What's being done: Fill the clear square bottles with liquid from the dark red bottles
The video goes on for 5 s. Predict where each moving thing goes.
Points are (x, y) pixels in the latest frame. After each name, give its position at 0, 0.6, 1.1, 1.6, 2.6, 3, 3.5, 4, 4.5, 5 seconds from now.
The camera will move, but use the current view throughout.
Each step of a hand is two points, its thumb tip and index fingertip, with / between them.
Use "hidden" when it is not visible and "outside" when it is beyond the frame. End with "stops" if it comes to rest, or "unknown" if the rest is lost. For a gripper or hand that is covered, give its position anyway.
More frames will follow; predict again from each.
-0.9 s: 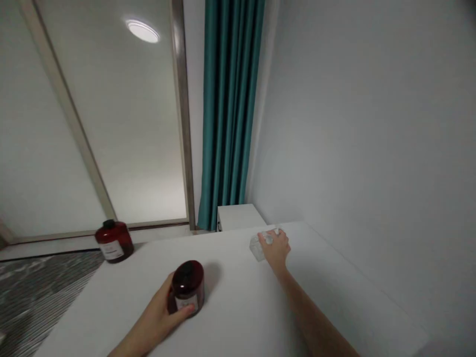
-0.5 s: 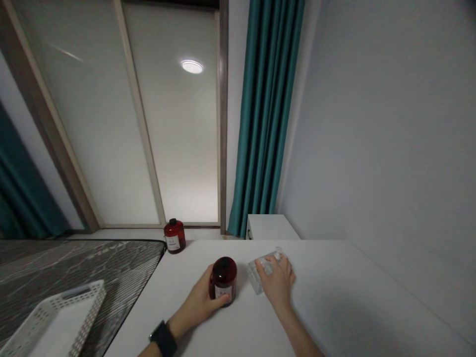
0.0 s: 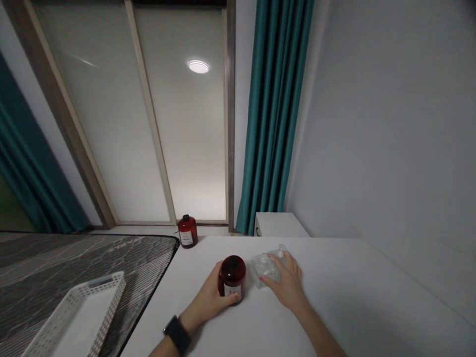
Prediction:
dark red bottle with white label: (233, 280) (242, 283) (252, 297) (250, 300) (254, 297) (253, 296) (251, 295) (253, 295) (250, 294) (241, 293)
black bottle cap: (234, 263) (257, 278) (269, 284) (266, 284) (267, 281) (267, 282) (263, 278) (264, 279) (262, 277) (277, 265)
clear square bottle: (260, 270) (252, 262) stops
left hand: (239, 296)/(235, 263) (236, 295)/(240, 264) (253, 322)/(253, 279) (251, 326)/(252, 280) (257, 321)/(253, 278) (255, 322)/(254, 276) (254, 321)/(252, 275) (252, 324)/(252, 276) (253, 321)/(252, 275) (248, 315)/(244, 273)
right hand: (264, 275)/(268, 257) (263, 281)/(255, 270) (261, 281)/(262, 283) (267, 288)/(258, 281) (262, 287)/(264, 264) (264, 285)/(265, 265) (263, 289)/(263, 267) (259, 287)/(263, 264) (261, 281)/(257, 273) (276, 267)/(274, 260)

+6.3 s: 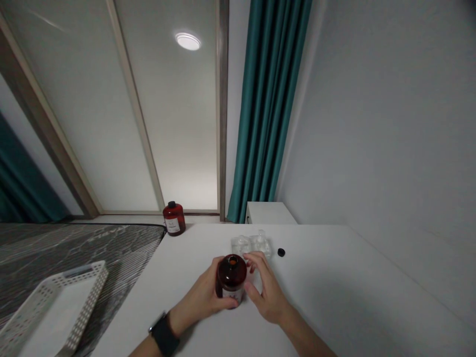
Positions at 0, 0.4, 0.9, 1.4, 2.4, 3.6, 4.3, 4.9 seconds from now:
dark red bottle with white label: (231, 279) (249, 276) (262, 267) (241, 263) (230, 254) stops
clear square bottle: (240, 246) (240, 246) (238, 250) (205, 271) (206, 280) (225, 302) stops
white pump head with tube: (241, 241) (241, 241) (239, 242) (204, 262) (206, 270) (227, 290) stops
left hand: (239, 305)/(235, 260) (223, 267)/(227, 251) (239, 261)/(238, 238) (203, 284)/(205, 257) (205, 295)/(204, 273) (227, 329)/(227, 288) (225, 321)/(221, 289) (223, 321)/(221, 288)
right hand: (245, 281)/(241, 259) (252, 275)/(253, 249) (264, 265)/(264, 243) (243, 268)/(245, 242) (254, 254)/(246, 243) (226, 299)/(227, 292) (238, 292)/(230, 270) (238, 297)/(225, 266)

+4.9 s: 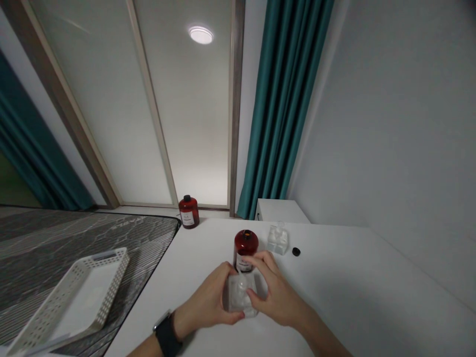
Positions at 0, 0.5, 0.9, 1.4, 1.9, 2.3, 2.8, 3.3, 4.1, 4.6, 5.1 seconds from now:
white pump head with tube: (242, 284) (243, 283) (243, 284) (243, 283) (244, 282) (243, 283) (244, 283) (244, 281) (244, 280) (244, 281) (250, 274)
right hand: (254, 293)/(241, 262) (246, 290)/(239, 256) (245, 298)/(236, 260) (243, 296)/(238, 259) (248, 285)/(250, 249) (250, 292)/(245, 255) (248, 296)/(241, 261) (248, 292)/(244, 263) (244, 289)/(244, 278) (244, 288)/(235, 280) (248, 275)/(239, 260)

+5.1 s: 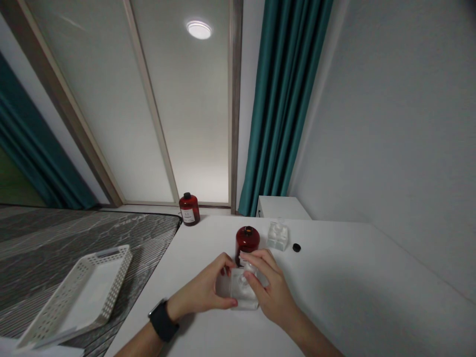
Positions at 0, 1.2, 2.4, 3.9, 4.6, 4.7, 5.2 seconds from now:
white pump head with tube: (249, 269) (264, 258) (262, 259) (321, 247) (310, 250) stops
right hand: (247, 270)/(239, 256) (264, 251)/(257, 246) (261, 254)/(254, 246) (321, 245)/(322, 245) (309, 253)/(310, 233) stops

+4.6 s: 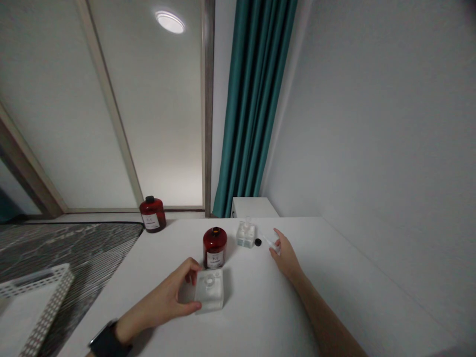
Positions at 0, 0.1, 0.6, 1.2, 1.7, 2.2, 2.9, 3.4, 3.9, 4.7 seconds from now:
dark red bottle with white label: (215, 248) (215, 248) (215, 248) (215, 248) (215, 248) (214, 248) (193, 255) (193, 265) (202, 266) (210, 277)
clear square bottle: (210, 290) (210, 290) (209, 290) (210, 291) (210, 292) (212, 293) (227, 285) (227, 283) (227, 281) (242, 273)
left hand: (197, 303)/(202, 280) (198, 303)/(202, 279) (196, 304)/(201, 278) (198, 306)/(200, 280) (193, 272)/(196, 266) (219, 243)/(218, 227) (193, 247)/(184, 227) (202, 267)/(197, 242) (212, 272)/(202, 245) (220, 285)/(212, 249)
right hand: (273, 249)/(274, 230) (273, 250)/(274, 230) (272, 249)/(276, 230) (243, 269)/(237, 257) (213, 313)/(213, 264) (218, 313)/(214, 269) (233, 301)/(225, 265) (224, 298)/(225, 264) (223, 297)/(228, 267) (232, 282)/(247, 246)

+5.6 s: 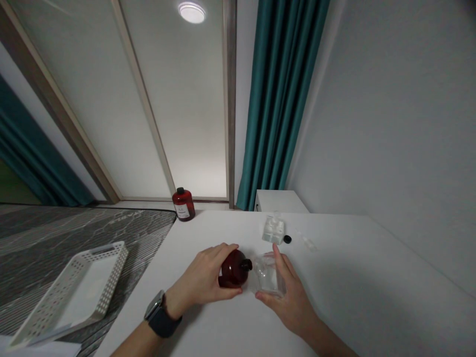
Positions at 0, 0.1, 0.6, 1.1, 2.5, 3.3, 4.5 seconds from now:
clear square bottle: (267, 276) (268, 276) (272, 276) (273, 275) (276, 271) (276, 266) (274, 261)
left hand: (237, 290)/(240, 249) (238, 291)/(241, 250) (239, 292)/(241, 249) (233, 290)/(241, 251) (241, 287)/(241, 248) (245, 282)/(239, 246) (247, 282)/(238, 247)
right hand: (260, 289)/(274, 243) (261, 289)/(272, 245) (260, 288)/(274, 260) (261, 286)/(273, 257) (264, 283)/(273, 259) (265, 277)/(271, 252) (264, 275)/(266, 248)

